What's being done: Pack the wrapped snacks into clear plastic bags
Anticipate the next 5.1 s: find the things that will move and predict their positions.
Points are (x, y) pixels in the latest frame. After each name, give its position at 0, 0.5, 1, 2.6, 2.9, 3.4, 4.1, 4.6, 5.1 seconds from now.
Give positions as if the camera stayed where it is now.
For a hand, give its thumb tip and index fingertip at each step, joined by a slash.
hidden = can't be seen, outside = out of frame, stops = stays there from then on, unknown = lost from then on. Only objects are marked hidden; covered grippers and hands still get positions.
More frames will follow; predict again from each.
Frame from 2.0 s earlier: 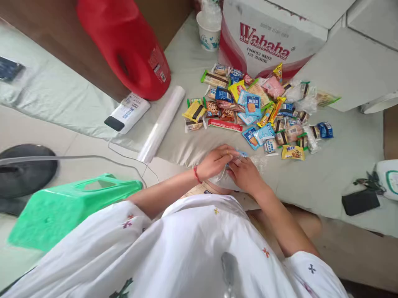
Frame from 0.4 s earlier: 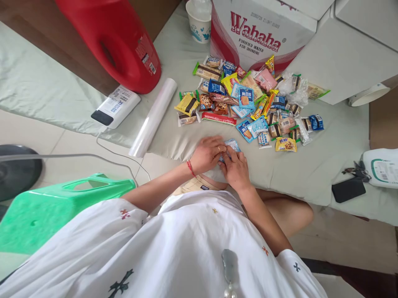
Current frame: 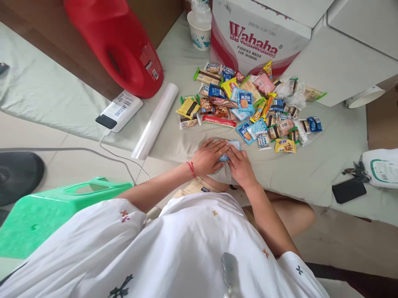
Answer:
light blue cracker packet: (231, 150) (236, 158) (238, 161) (362, 115) stops
clear plastic wrap piece: (231, 151) (237, 158) (241, 161) hidden hidden hidden hidden hidden hidden
clear plastic wrap piece: (284, 88) (284, 88) (284, 88) (284, 88) (283, 86) (240, 144) (234, 163) (239, 158) (251, 157)
left hand: (223, 163)/(230, 146) (234, 152)/(237, 153) (247, 154)/(242, 160) (195, 153)/(199, 157) (195, 152)/(200, 157) (223, 145)/(228, 143) (229, 142)/(226, 148) (232, 146)/(226, 151) (238, 159)/(240, 161)
right hand: (229, 160)/(223, 149) (242, 156)/(238, 151) (248, 157)/(245, 155) (309, 113)/(307, 116) (290, 90)/(292, 84) (248, 141)/(246, 138) (263, 160)/(250, 159) (257, 156)/(255, 158) (262, 155)/(258, 145)

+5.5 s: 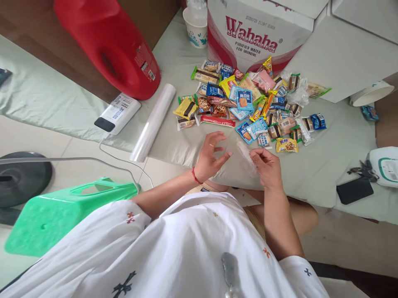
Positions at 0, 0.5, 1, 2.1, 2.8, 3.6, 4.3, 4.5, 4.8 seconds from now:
clear plastic wrap piece: (246, 156) (257, 161) (254, 154) (238, 151) (233, 162) (244, 172) (251, 168) (241, 163) (229, 163)
left hand: (232, 152)/(228, 142) (242, 149)/(235, 152) (255, 154)/(244, 157) (227, 139)/(220, 145) (233, 145)/(227, 152) (232, 134)/(227, 145) (246, 158)/(241, 163) (227, 146)/(225, 153) (207, 149)/(203, 151)
right hand: (250, 153)/(250, 156) (267, 157)/(267, 158) (269, 158)/(267, 158) (250, 154)/(249, 151) (248, 155)/(243, 153) (271, 166)/(266, 157) (256, 149)/(255, 155) (265, 148)/(262, 154) (256, 152)/(254, 158)

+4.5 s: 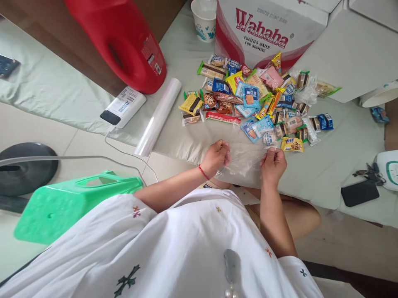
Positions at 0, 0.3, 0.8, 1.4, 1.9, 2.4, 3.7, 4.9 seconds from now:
clear plastic wrap piece: (245, 161) (233, 161) (239, 165) (244, 165) (243, 163) (244, 164) (240, 167) (226, 163)
pair of light blue cracker packets: (258, 127) (258, 127) (258, 127) (258, 127) (257, 129) (273, 128) (250, 154) (246, 157)
left hand: (232, 143)/(230, 151) (211, 146)/(207, 147) (236, 159)/(238, 150) (230, 170)/(236, 148) (229, 168)/(236, 149) (230, 167)/(236, 149) (230, 167)/(236, 147) (230, 156)/(239, 139)
right hand: (270, 147)/(266, 153) (260, 151)/(258, 157) (262, 156)/(261, 157) (270, 118)/(267, 120) (271, 124)/(272, 121) (273, 120)/(279, 122) (252, 157)/(251, 159) (242, 161)/(244, 164)

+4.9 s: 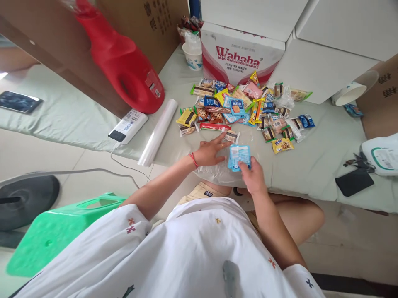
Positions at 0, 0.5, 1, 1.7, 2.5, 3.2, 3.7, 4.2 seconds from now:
clear plastic wrap piece: (223, 166) (228, 160) (238, 158) (247, 161) (238, 159) (242, 164) (246, 173) (243, 166)
pair of light blue cracker packets: (239, 157) (234, 156) (241, 157) (245, 161) (239, 160) (242, 164) stops
left hand: (225, 159)/(232, 143) (221, 145)/(215, 136) (231, 138)/(230, 131) (242, 157)/(246, 161) (228, 152)/(232, 147) (234, 160)/(236, 163) (239, 172)/(244, 168) (236, 170)/(243, 170)
right hand: (236, 161)/(239, 164) (226, 180)/(225, 172) (254, 164)/(252, 167) (249, 148)/(251, 144) (237, 171)/(233, 165) (240, 176)/(236, 176) (259, 195)/(254, 186) (246, 173)/(242, 175)

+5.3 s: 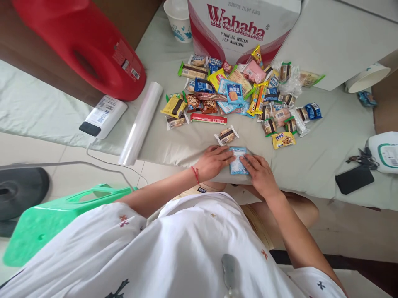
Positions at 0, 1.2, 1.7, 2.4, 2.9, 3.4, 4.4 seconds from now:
clear plastic wrap piece: (238, 161) (237, 156) (239, 172) (379, 83) stops
pair of light blue cracker packets: (238, 161) (237, 155) (239, 172) (379, 83) stops
clear plastic wrap piece: (291, 84) (291, 84) (291, 84) (291, 84) (291, 84) (290, 85) (257, 156)
left hand: (227, 163)/(236, 160) (244, 155)/(245, 151) (248, 171)/(250, 156) (199, 152)/(202, 148) (188, 155)/(194, 158) (190, 153)/(196, 158) (227, 144)/(223, 138)
right hand: (251, 170)/(238, 158) (245, 160)/(244, 169) (246, 177)/(245, 183) (346, 131)/(343, 137) (311, 114)/(312, 117) (295, 84)/(302, 85) (268, 149)/(271, 147)

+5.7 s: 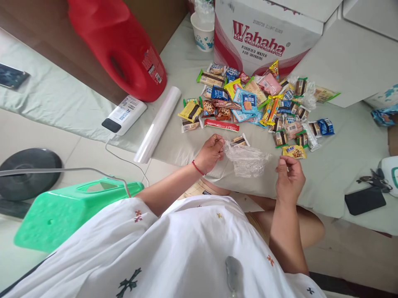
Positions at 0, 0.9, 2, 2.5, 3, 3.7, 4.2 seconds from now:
clear plastic wrap piece: (247, 160) (245, 151) (244, 174) (260, 175) (257, 172) (252, 171) (250, 172)
light blue cracker packet: (248, 103) (248, 103) (248, 103) (248, 103) (248, 103) (248, 103) (259, 94)
left hand: (229, 138)/(221, 142) (247, 159)/(234, 164) (212, 161)/(211, 155) (241, 174)/(248, 169) (239, 166)/(244, 155) (230, 162)/(238, 154) (230, 162)/(240, 152)
right hand: (281, 159)/(281, 156) (253, 160)/(255, 160) (276, 161)/(278, 163) (278, 162)/(281, 164) (284, 151)/(284, 153) (265, 129)/(264, 133) (259, 97)/(261, 97)

